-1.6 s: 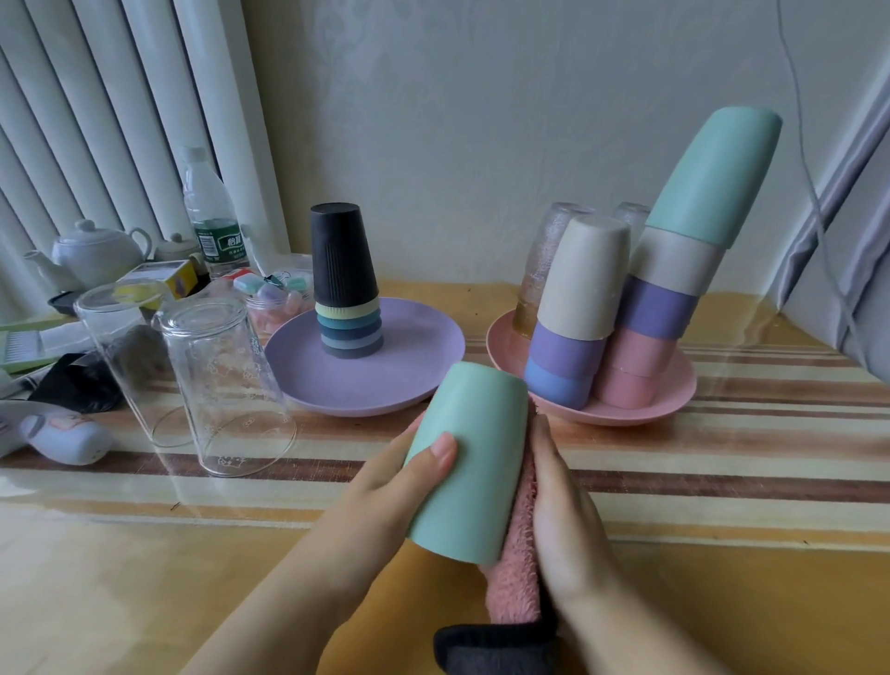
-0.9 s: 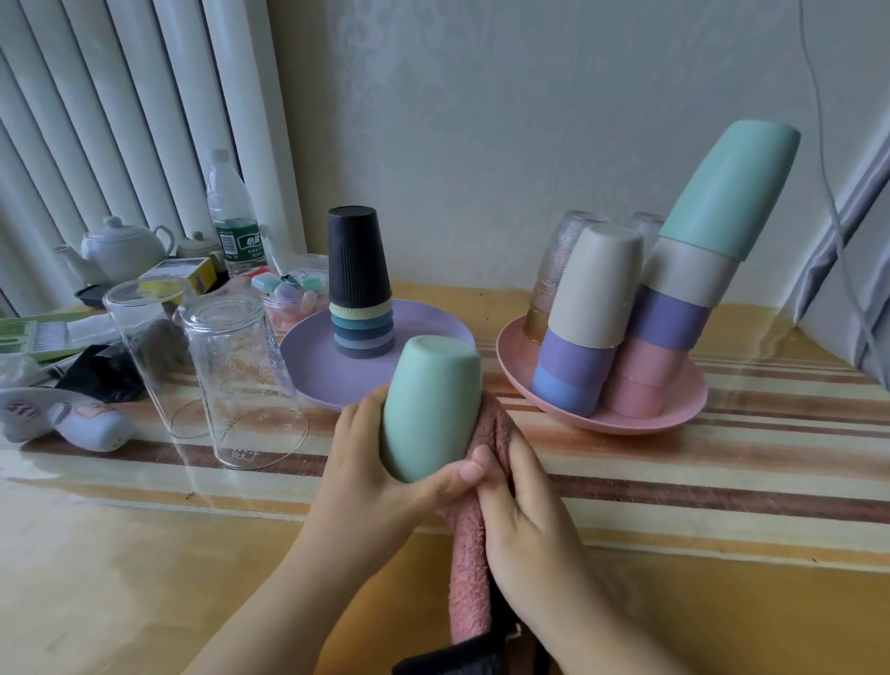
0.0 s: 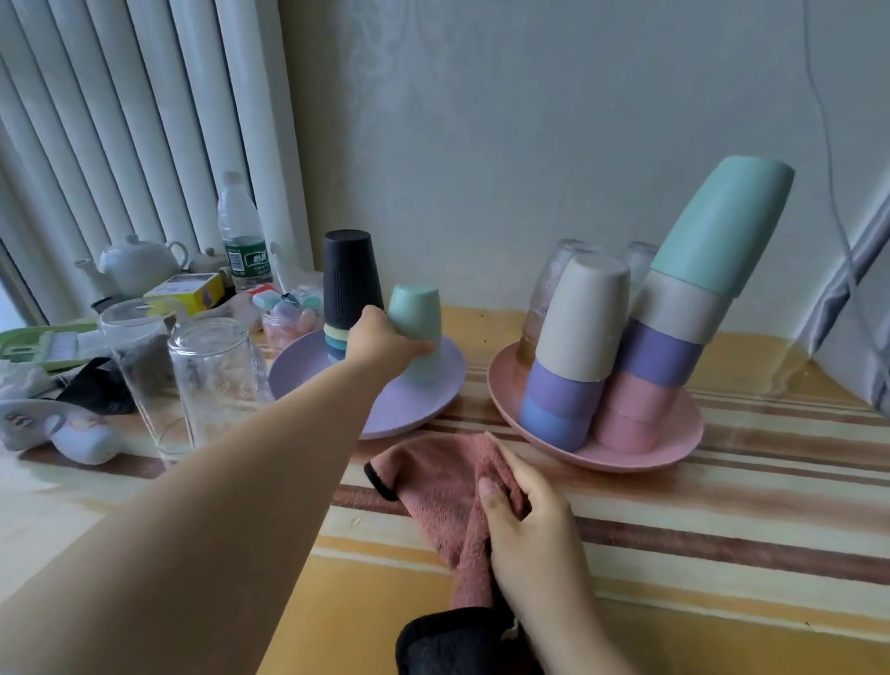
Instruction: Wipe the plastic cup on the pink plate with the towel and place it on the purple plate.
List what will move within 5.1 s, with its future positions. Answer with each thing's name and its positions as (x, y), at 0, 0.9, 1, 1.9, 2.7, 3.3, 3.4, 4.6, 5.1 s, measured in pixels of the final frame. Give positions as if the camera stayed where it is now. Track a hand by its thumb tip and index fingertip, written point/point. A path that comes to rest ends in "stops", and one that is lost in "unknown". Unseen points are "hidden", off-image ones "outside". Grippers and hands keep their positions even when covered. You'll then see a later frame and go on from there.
white plastic cup: (583, 317) (583, 317) (583, 317) (590, 318) (552, 292) (457, 455) (466, 465) (473, 475) (480, 460)
pink and dark gray towel: (462, 550) (475, 538) (497, 531) (498, 543) (498, 542) (469, 577) (490, 573) (505, 576) (502, 572)
left hand: (435, 344)/(394, 325) (445, 334)/(428, 318) (516, 342)/(492, 318) (621, 367)/(564, 317) (567, 356)/(519, 287) (477, 519)/(478, 438) (490, 531)/(493, 451) (463, 516)/(491, 476) (431, 437)/(421, 430)
right hand: (481, 481)/(477, 435) (506, 465)/(507, 424) (535, 456)/(537, 419) (543, 464)/(538, 420) (539, 461)/(537, 422) (485, 447)/(500, 379) (530, 427)/(531, 378) (553, 423)/(513, 403) (548, 443)/(518, 407)

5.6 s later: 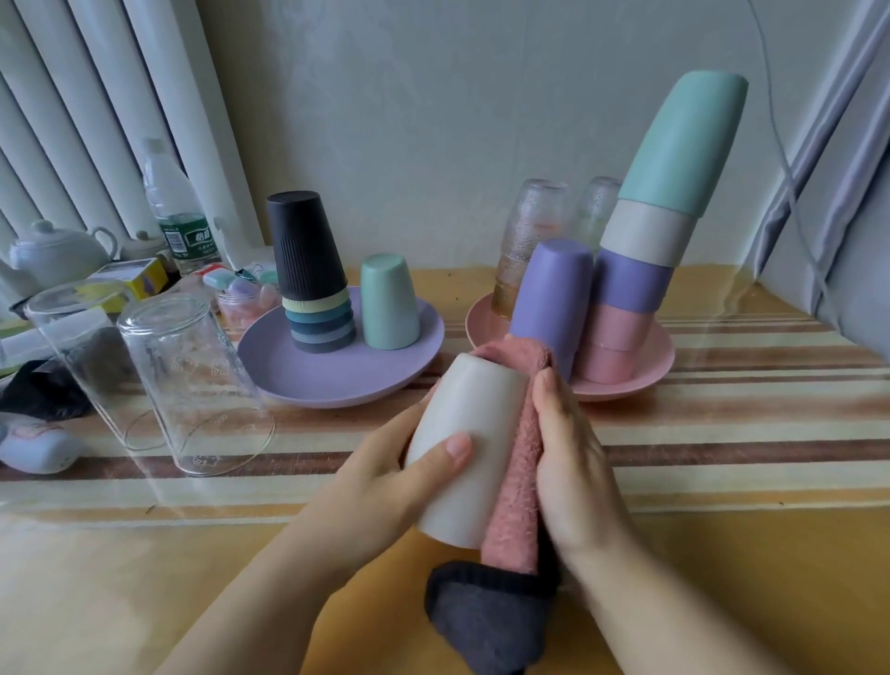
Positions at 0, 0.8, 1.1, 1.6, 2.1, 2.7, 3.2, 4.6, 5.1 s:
white plastic cup: (467, 448) (428, 398) (462, 448) (439, 404) (446, 448) (434, 428) (411, 398) (387, 273) (391, 270)
pink and dark gray towel: (512, 522) (455, 550) (504, 525) (481, 544) (476, 517) (478, 543) (486, 507) stops
left hand: (479, 446)/(490, 404) (454, 421)/(426, 360) (477, 465)/(471, 379) (418, 392)/(419, 376) (476, 483)/(457, 412) (422, 416)/(460, 395) (454, 429)/(418, 368) (407, 285)/(367, 278) (555, 312)/(504, 279)
right hand: (530, 361)/(510, 342) (482, 413)/(467, 400) (535, 369)/(490, 353) (494, 395)/(449, 378) (512, 386)/(489, 376) (497, 406)/(461, 372) (488, 400)/(470, 395) (478, 412)/(469, 385) (493, 402)/(479, 384)

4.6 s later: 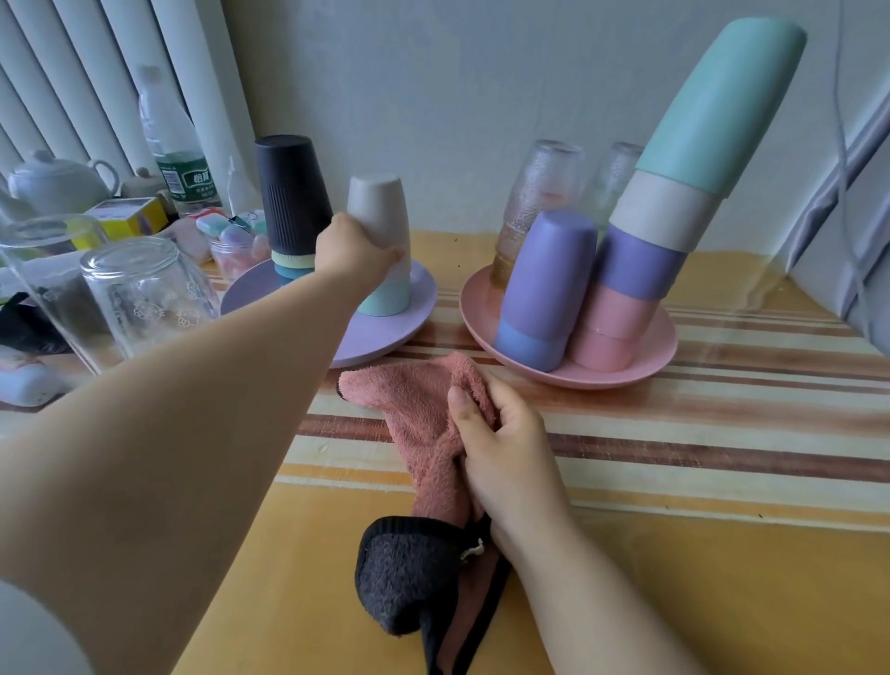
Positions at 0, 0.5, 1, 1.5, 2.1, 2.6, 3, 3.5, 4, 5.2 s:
purple plastic cup: (548, 276) (548, 276) (552, 275) (555, 270) (566, 277) (559, 275) (561, 262) (567, 254) (509, 187) (409, 369)
pink and dark gray towel: (437, 487) (439, 489) (441, 491) (441, 487) (436, 490) (436, 491) (434, 489) (435, 489) (435, 487) (451, 510)
left hand: (401, 248)/(360, 236) (549, 291)/(501, 250) (580, 315)/(531, 262) (579, 317)/(528, 262) (586, 319)/(538, 263) (602, 328)/(541, 257) (591, 306)/(546, 253) (599, 302)/(552, 231) (553, 245)/(483, 186) (396, 419)/(413, 358)
right hand: (450, 389)/(446, 360) (467, 381)/(455, 361) (461, 382)/(444, 360) (461, 383)/(444, 367) (459, 383)/(446, 362) (458, 383)/(447, 359) (457, 385)/(446, 362) (458, 386)/(447, 364) (460, 386)/(450, 359) (467, 354)/(429, 347)

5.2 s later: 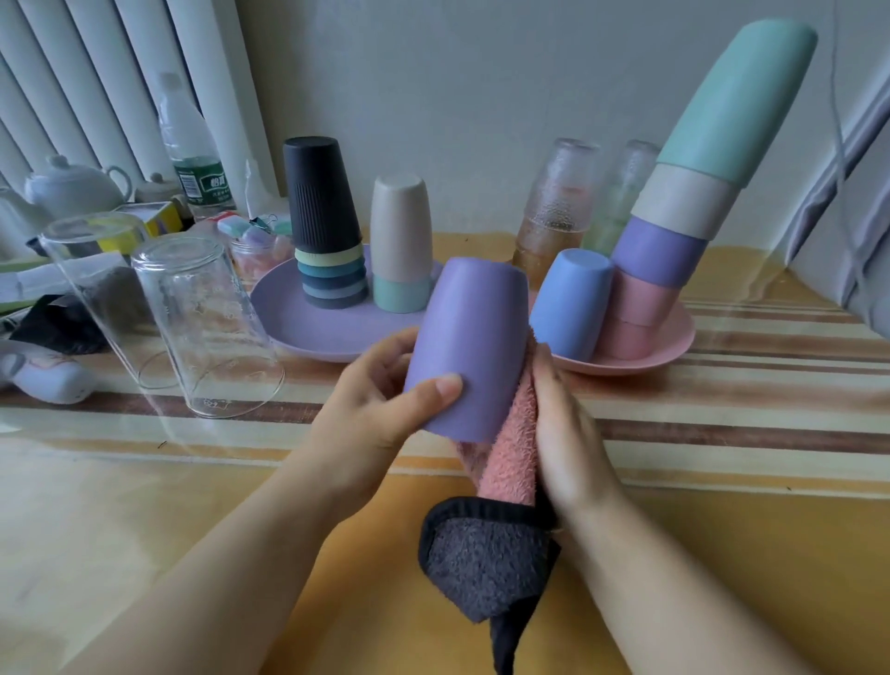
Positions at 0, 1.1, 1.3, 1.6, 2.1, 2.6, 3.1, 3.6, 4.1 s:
purple plastic cup: (467, 348) (497, 373) (473, 360) (478, 350) (479, 379) (463, 359) (438, 353) (461, 369) (448, 356)
pink and dark gray towel: (503, 487) (540, 489) (507, 502) (481, 481) (494, 477) (494, 497) (446, 516) (508, 520) (452, 503)
left hand: (458, 396)/(461, 341) (500, 408)/(512, 367) (455, 385)/(465, 336) (448, 367)/(445, 335) (489, 402)/(493, 369) (455, 364)/(442, 328) (454, 374)/(434, 347) (448, 373)/(493, 357) (456, 372)/(449, 332)
right hand: (516, 336)/(470, 334) (555, 326)/(508, 336) (524, 346)/(473, 362) (542, 341)/(526, 310) (551, 333)/(533, 306) (507, 355)/(463, 371) (476, 371)/(471, 326) (490, 353)/(471, 395) (501, 362)/(480, 326)

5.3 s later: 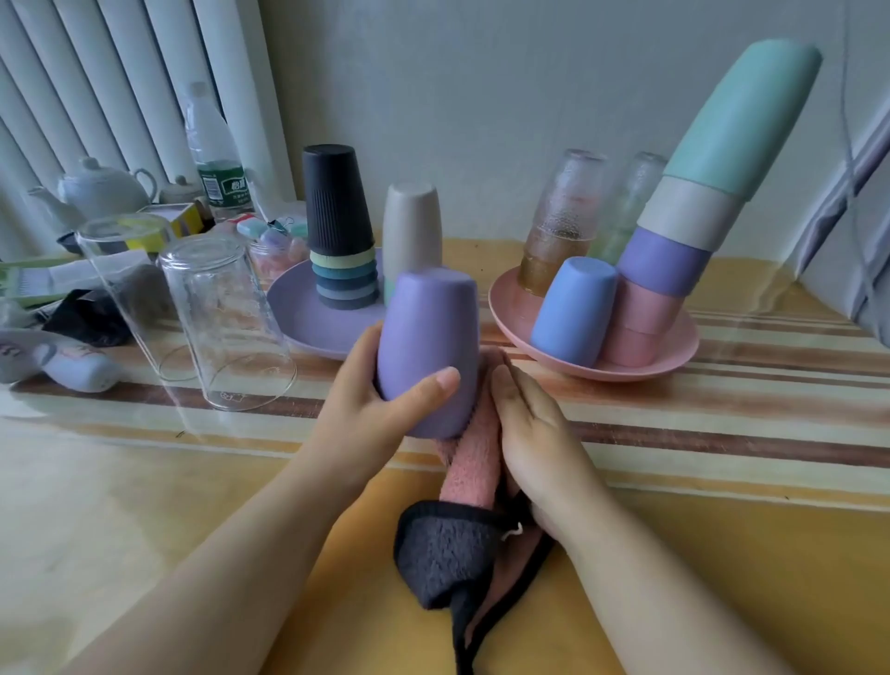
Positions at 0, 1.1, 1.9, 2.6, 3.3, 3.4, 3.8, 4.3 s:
purple plastic cup: (428, 352) (417, 141) (415, 197) stops
blue plastic cup: (574, 310) (574, 310) (574, 310) (560, 254) (430, 353) (429, 353) (473, 379) (447, 346)
pink and dark gray towel: (467, 497) (464, 485) (474, 473) (488, 464) (461, 461) (453, 465) (504, 469) (464, 496)
left hand: (449, 380)/(430, 324) (448, 165)/(407, 144) (520, 304)/(501, 268) (580, 286)/(537, 237) (454, 363)/(450, 346) (461, 359)/(452, 348) (477, 398)/(487, 374) (429, 355)/(433, 351)
right hand: (493, 365)/(465, 361) (482, 380)/(470, 364) (514, 370)/(506, 355) (538, 370)/(534, 354) (449, 378)/(479, 304) (455, 379)/(475, 309) (533, 338)/(524, 309) (500, 361)/(465, 353)

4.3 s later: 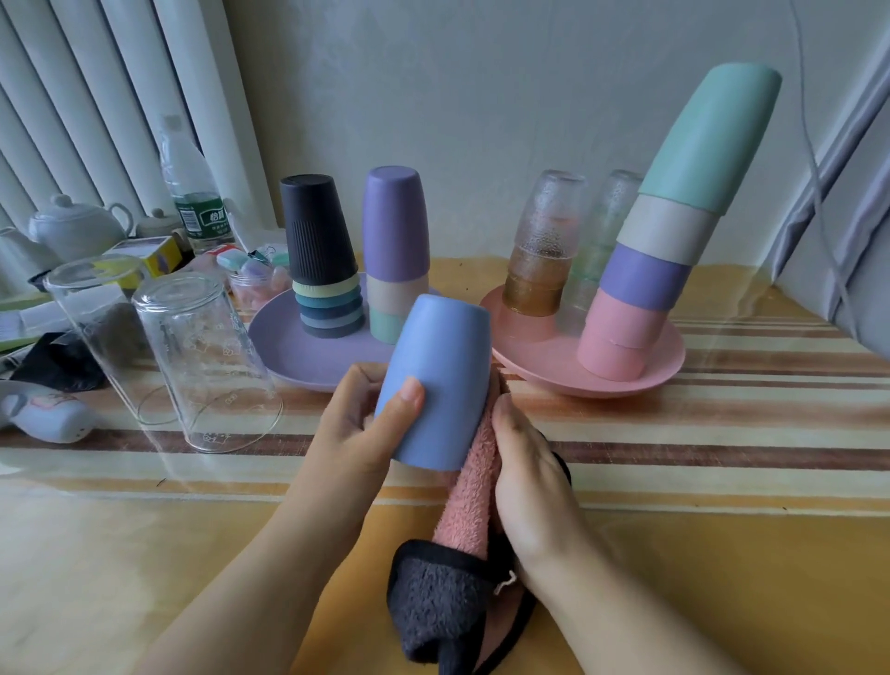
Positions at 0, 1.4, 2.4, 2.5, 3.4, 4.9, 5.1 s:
blue plastic cup: (435, 381) (462, 395) (449, 406) (452, 397) (443, 427) (438, 401) (432, 395)
pink and dark gray towel: (462, 532) (468, 508) (476, 521) (477, 523) (475, 539) (461, 527) (443, 515)
left hand: (418, 391)/(422, 383) (427, 383)/(429, 383) (421, 384)/(445, 373) (419, 368)/(418, 367) (435, 411)/(468, 391) (388, 365)/(418, 357) (415, 367)/(427, 401)
right hand: (490, 388)/(454, 381) (520, 365)/(506, 343) unknown

